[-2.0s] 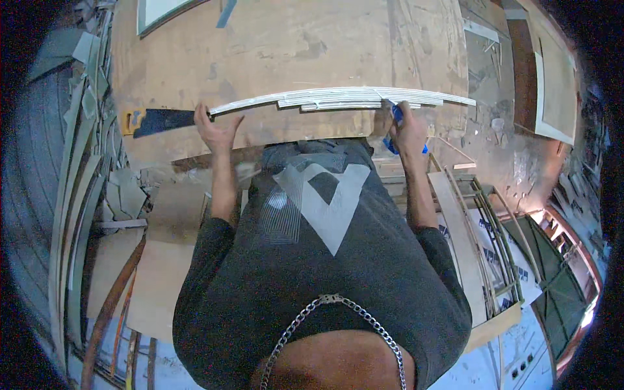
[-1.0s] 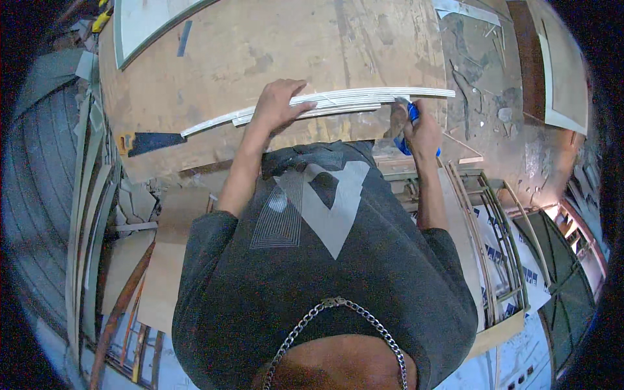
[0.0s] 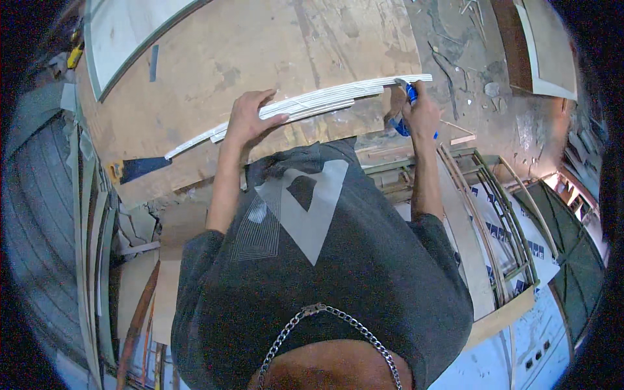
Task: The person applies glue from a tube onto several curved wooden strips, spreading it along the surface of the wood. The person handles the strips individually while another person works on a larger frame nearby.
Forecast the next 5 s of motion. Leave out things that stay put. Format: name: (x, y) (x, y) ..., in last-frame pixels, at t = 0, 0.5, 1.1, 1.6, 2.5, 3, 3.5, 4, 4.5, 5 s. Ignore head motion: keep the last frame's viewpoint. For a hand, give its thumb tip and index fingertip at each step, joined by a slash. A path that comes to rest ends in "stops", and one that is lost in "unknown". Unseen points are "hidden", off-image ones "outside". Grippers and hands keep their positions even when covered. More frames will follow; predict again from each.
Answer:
blue and white glue pouch: (409, 101) (436, 97) (375, 115) (342, 117) (349, 25) (360, 26) (350, 33) stops
long plywood strip: (302, 97) (302, 97) (302, 97) (302, 97) (302, 97) (302, 97) (302, 97) (287, 94) (292, 92) (271, 83)
left hand: (284, 115)/(273, 89) (283, 118)/(272, 91) (283, 119)/(271, 89) (286, 116)/(275, 85) (227, 127)/(210, 114) (220, 121)/(202, 112) (215, 120)/(198, 113) (190, 130)/(178, 133) (178, 142)/(170, 144) (147, 145)/(149, 143)
right hand: (402, 91)/(414, 82) (430, 91)/(441, 80) (381, 108)/(385, 87) (351, 107)/(353, 89) (366, 20)/(379, 2) (365, 27)/(377, 11) (372, 31)/(396, 10) (443, 68)/(439, 63) (436, 73)/(437, 63) (438, 60)/(439, 52)

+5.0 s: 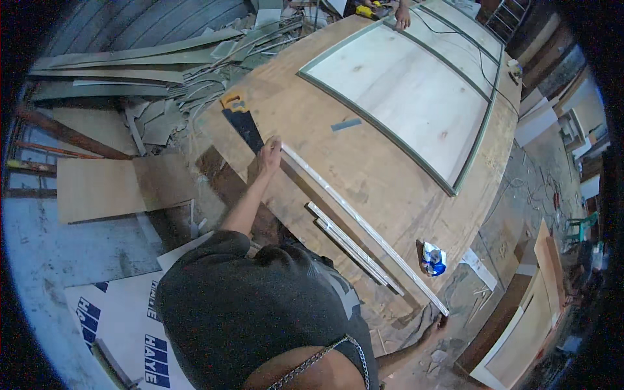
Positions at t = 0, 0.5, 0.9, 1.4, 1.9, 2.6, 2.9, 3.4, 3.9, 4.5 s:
blue and white glue pouch: (434, 259) (434, 259) (434, 259) (457, 280) (455, 343) (452, 322) (439, 305) (424, 327) (430, 331) (451, 351)
long plywood strip: (365, 226) (360, 215) (358, 231) (369, 236) (385, 231) (377, 227) (377, 227) (375, 227) (391, 238) (384, 235)
left hand: (281, 136)/(277, 135) (277, 127)/(279, 127) (316, 159)/(320, 144) (371, 247)/(381, 243) (375, 227)/(385, 225) (400, 266)/(421, 254) (414, 284)/(415, 278) (388, 258)/(403, 245) (386, 240)/(396, 237) (382, 235)/(393, 235)
right hand: (436, 310)/(440, 307) (424, 300)/(432, 300) (432, 285)/(452, 282) (444, 272)/(447, 275) (449, 339)/(449, 336) (427, 304)/(448, 307) (423, 308)/(435, 301) (412, 322)/(418, 317) (420, 316)/(431, 321) (423, 331)/(444, 335)

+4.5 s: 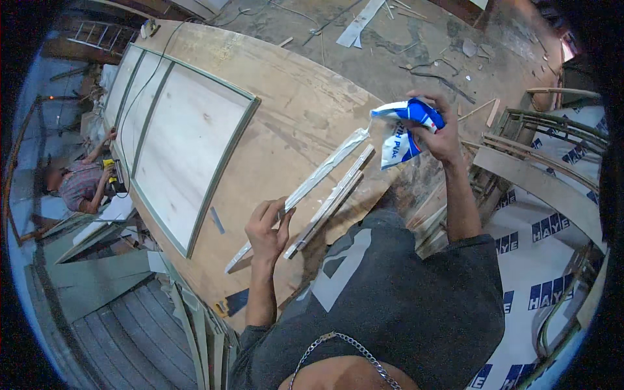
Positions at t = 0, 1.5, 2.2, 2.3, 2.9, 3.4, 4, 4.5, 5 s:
blue and white glue pouch: (405, 128) (321, 206) (238, 308) (232, 311) (213, 313) (214, 311) (217, 310) (214, 308) (216, 305)
long plywood strip: (293, 199) (266, 218) (264, 214) (265, 210) (246, 242) (249, 235) (253, 229) (259, 223) (264, 216)
left hand: (289, 208)/(285, 198) (297, 208)/(299, 172) (238, 291)/(241, 286) (233, 294)/(232, 290) (220, 289)/(211, 286) (226, 289)/(215, 287) (227, 290)/(216, 287) (226, 289)/(215, 285) (227, 285)/(217, 281)
right hand: (406, 127)/(409, 95) (342, 163)/(329, 159) (246, 239)/(235, 231) (246, 236)/(239, 230) (235, 260)/(227, 257) (234, 258)/(226, 255) (236, 258)/(229, 255) (240, 257)/(233, 254) (240, 254)/(233, 251)

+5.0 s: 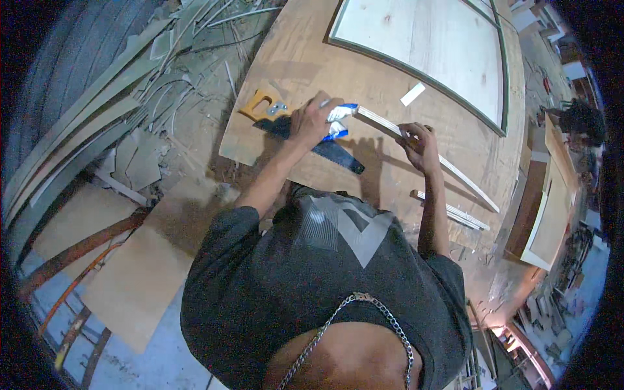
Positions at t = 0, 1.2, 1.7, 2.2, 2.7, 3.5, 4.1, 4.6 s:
blue and white glue pouch: (338, 121) (319, 145) (357, 166) (429, 213) (447, 264) (444, 256) (446, 261) (449, 244)
medium plywood strip: (454, 210) (454, 210) (454, 210) (454, 210) (454, 210) (414, 178) (412, 174) (422, 181)
left hand: (335, 116)/(339, 101) (330, 126)/(323, 116) (369, 149)/(365, 135) (441, 202)/(441, 188) (437, 216)/(456, 194) (358, 155)/(361, 147) (358, 151)/(368, 129) (409, 207)/(416, 192)
right hand: (400, 137)/(401, 127) (431, 210)/(432, 187) (433, 305)/(439, 288) (471, 245)/(472, 231) (457, 271)/(458, 254) (457, 264)/(457, 251) (460, 277)/(461, 256) (464, 258)/(466, 238)

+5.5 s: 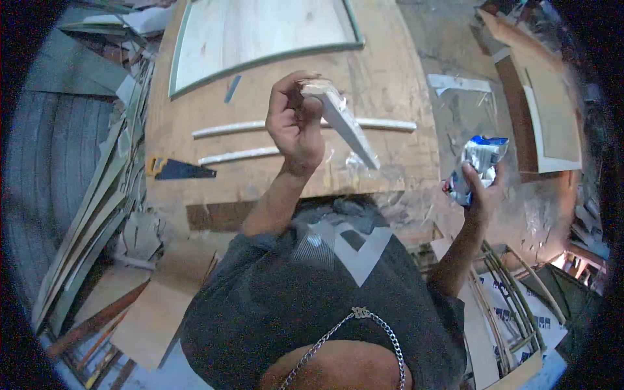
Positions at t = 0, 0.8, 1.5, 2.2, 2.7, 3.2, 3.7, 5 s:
blue and white glue pouch: (478, 168) (389, 121) (402, 167) (347, 133) (349, 135) (358, 137) (353, 132) (367, 161)
short plywood strip: (343, 122) (253, 142) (219, 117) (250, 104) (250, 101) (252, 104) (244, 110) (249, 106)
left hand: (312, 101)/(299, 73) (318, 109)/(295, 46) (145, 108)/(151, 100) (180, 96)/(185, 92) (182, 98)/(188, 93) (172, 110)/(185, 97) (154, 121)/(168, 106) (190, 110)/(195, 106)
right hand: (464, 161)/(481, 146) (381, 125)/(388, 95) (404, 154)/(404, 137) (342, 134)/(350, 110) (349, 138)/(354, 115) (347, 136)/(358, 120) (358, 139)/(360, 117) (400, 154)/(371, 134)

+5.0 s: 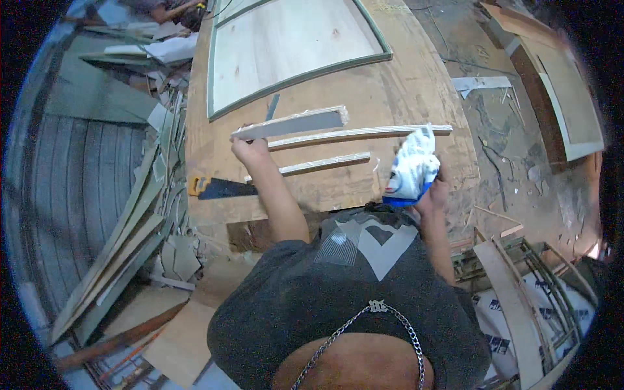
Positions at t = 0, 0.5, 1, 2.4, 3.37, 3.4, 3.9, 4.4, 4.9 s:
blue and white glue pouch: (412, 168) (387, 164) (383, 154) (373, 150) (377, 150) (378, 150) (415, 149) (368, 143) (379, 135)
short plywood strip: (292, 123) (294, 130) (292, 131) (292, 132) (293, 132) (291, 133) (265, 146) (274, 159) (279, 164)
left hand: (231, 130)/(236, 126) (225, 136)/(232, 131) (214, 138)/(224, 128) (218, 137)/(222, 131) (214, 133)/(222, 126) (212, 134)/(220, 127) (248, 108)/(234, 97) (326, 146)/(276, 112) (331, 153)/(288, 115)
right hand: (442, 157)/(413, 140) (384, 152)/(381, 130) (376, 154)/(390, 126) (369, 151)/(384, 129) (376, 151)/(386, 133) (374, 154)/(383, 136) (414, 145)/(424, 123) (372, 140)/(365, 122) (376, 135)/(373, 116)

